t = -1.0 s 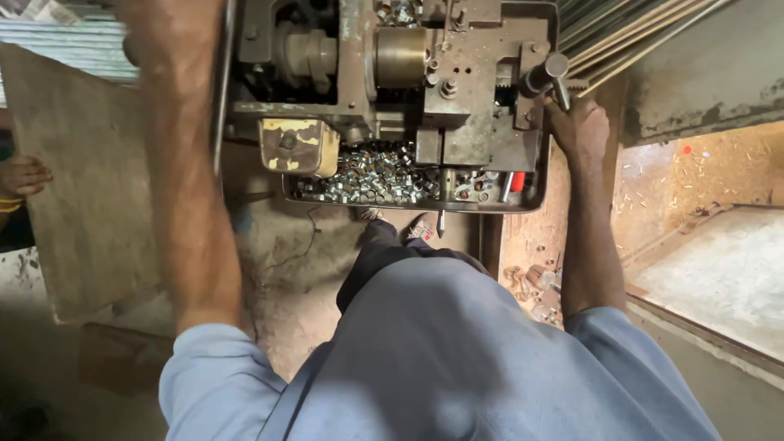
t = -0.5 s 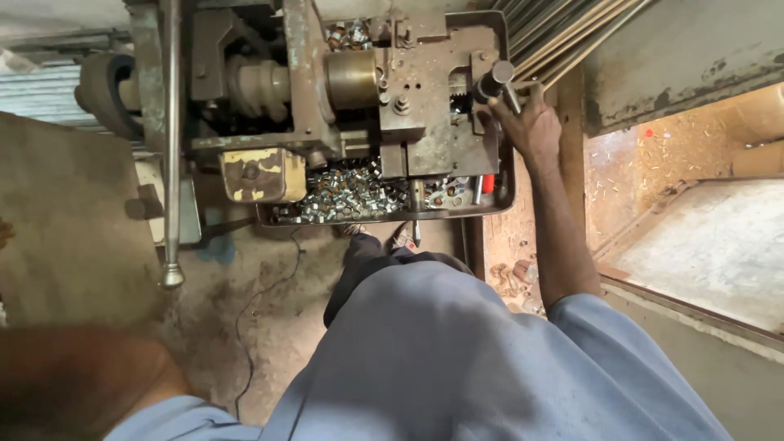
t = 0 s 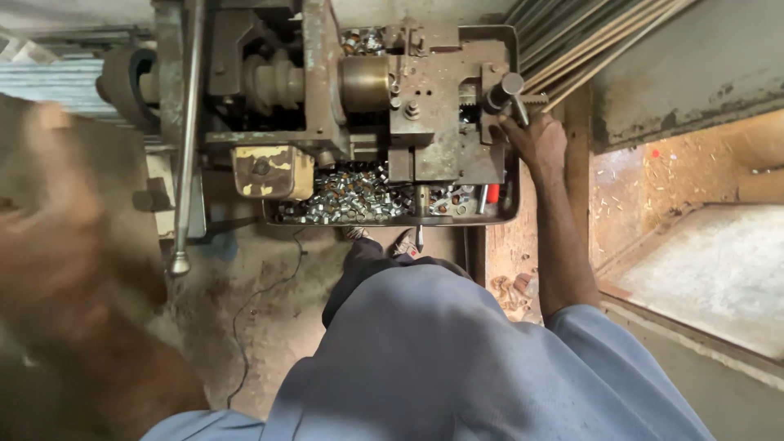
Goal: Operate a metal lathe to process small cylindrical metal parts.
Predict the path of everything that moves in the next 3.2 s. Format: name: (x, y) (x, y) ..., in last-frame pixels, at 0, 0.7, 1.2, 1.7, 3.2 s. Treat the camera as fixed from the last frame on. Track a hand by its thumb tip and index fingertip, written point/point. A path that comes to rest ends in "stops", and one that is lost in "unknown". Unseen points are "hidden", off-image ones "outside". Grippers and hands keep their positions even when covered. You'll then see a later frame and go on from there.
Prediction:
long steel lathe lever: (190, 129) (176, 157) (176, 154) (211, 147) (196, 129)
right hand: (500, 119)/(523, 124) (499, 93)/(532, 95) (503, 82)/(525, 78) (519, 85)/(544, 89) (512, 98)/(532, 113)

